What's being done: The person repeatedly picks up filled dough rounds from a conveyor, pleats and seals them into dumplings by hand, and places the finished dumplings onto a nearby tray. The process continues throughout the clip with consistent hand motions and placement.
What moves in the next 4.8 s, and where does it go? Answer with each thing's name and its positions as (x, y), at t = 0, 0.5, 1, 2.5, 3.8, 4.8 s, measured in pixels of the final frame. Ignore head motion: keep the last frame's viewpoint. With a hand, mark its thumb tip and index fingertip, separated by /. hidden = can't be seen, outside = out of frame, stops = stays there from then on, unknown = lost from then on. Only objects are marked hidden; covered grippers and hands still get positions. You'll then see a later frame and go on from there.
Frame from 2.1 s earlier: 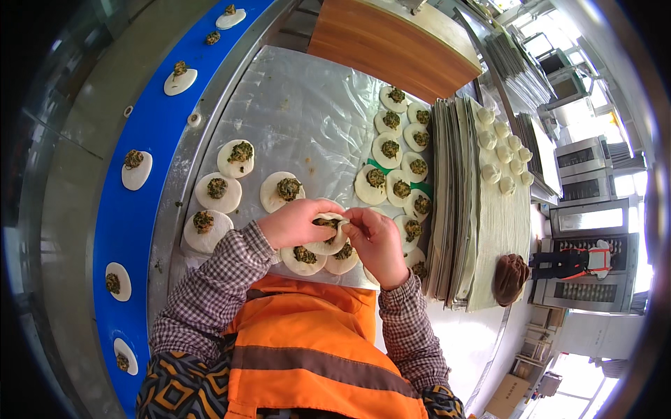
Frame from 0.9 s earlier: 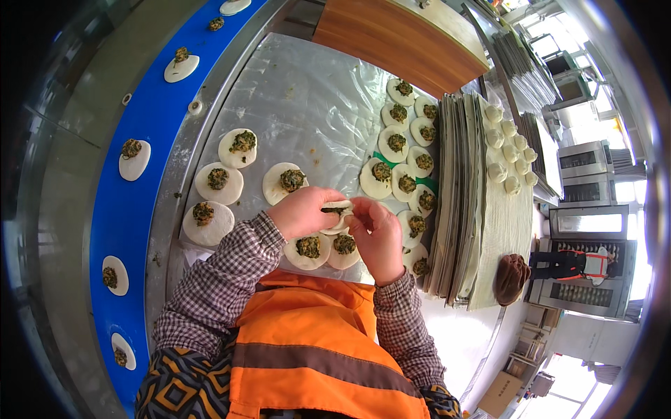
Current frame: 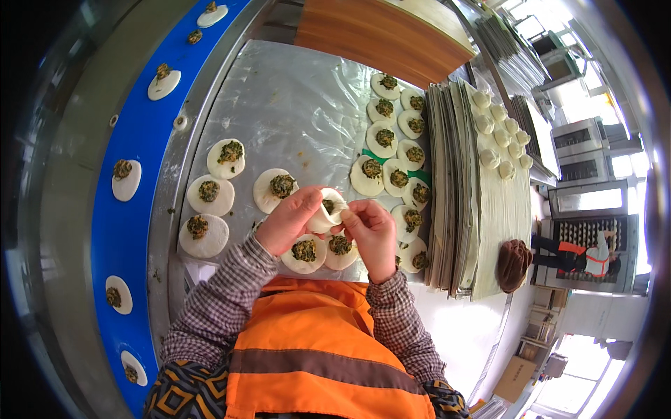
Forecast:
pleated white dumpling: (327, 209) (314, 217) (308, 223) (311, 232) (311, 230) (318, 265)
left hand: (311, 183)/(336, 197) (299, 178)/(326, 209) (294, 189)/(317, 207) (305, 193)/(321, 216) (300, 188)/(323, 224) (309, 211)/(333, 255)
right hand: (340, 216)/(342, 213) (332, 223)/(334, 215) (323, 228)/(326, 216) (321, 246)/(324, 230) (355, 244)/(357, 241) (336, 288)/(344, 265)

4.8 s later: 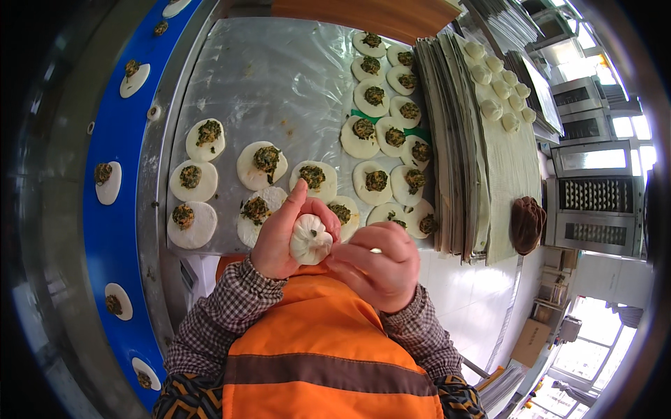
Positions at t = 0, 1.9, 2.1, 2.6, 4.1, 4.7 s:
dough round with filling: (144, 375) (144, 375) (144, 375) (149, 371) hidden (204, 100)
dough round with filling: (117, 302) (117, 302) (117, 302) (119, 299) (288, 98) (265, 103)
left hand: (293, 181)/(326, 227) (103, 314)/(107, 313) (137, 375)/(141, 379) (155, 370)/(150, 370) (232, 84)/(214, 79) outside
right hand: (332, 265)/(337, 237) (462, 41)/(453, 26) (184, 157)/(169, 147) (123, 299)/(118, 264) (284, 95)/(288, 79) (213, 99)/(207, 91)

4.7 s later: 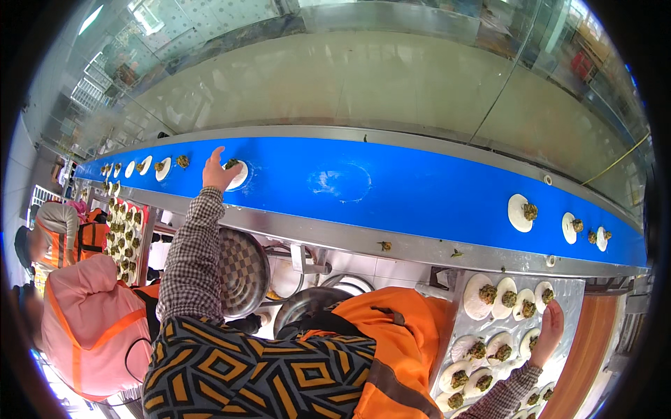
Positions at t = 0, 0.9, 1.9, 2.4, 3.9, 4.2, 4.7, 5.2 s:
dough round with filling: (235, 174) (220, 174) (435, 180) (563, 288) stops
dough round with filling: (521, 213) (521, 213) (522, 217) (548, 326) (553, 329) stops
dough round with filling: (570, 227) (570, 227) (570, 227) (570, 227) (555, 223) (559, 224) (547, 329) (502, 361)
left hand: (237, 163)/(226, 152) (210, 166)/(210, 172) (426, 159)/(439, 165) (573, 282)/(571, 286) (560, 220)/(553, 207) (555, 226)/(562, 214) (557, 319)/(553, 325) (506, 365)/(511, 363)
right hand: (547, 313)/(551, 304) (538, 285)/(544, 275) (519, 218)/(528, 214) (549, 325)/(547, 326) (563, 318)/(563, 316) (552, 341)/(553, 339) (553, 351)/(549, 346) (509, 378)/(508, 378)

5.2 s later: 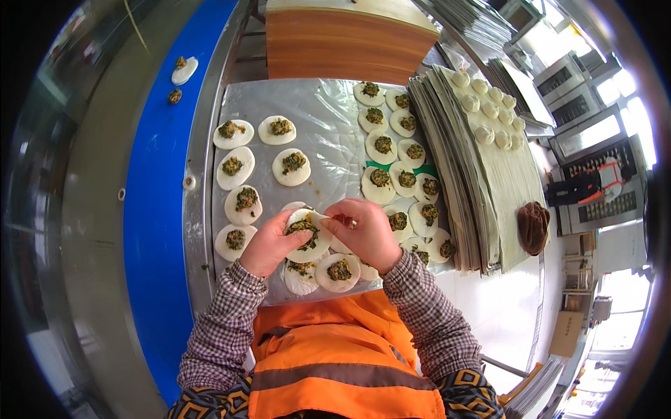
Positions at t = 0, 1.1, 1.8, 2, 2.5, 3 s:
dough round with filling: (306, 235) (354, 266) (362, 282) (358, 268) (355, 257) (350, 261)
left hand: (310, 232)/(311, 212) (360, 264)/(356, 238) (368, 278)/(373, 255) (362, 267)/(364, 250) (362, 262)/(365, 240) (351, 260)/(361, 240)
right hand: (326, 222)/(329, 217) (374, 262)/(375, 253) (378, 275)/(378, 268) (379, 269)/(381, 261) (374, 260)/(375, 249) (366, 259)/(366, 250)

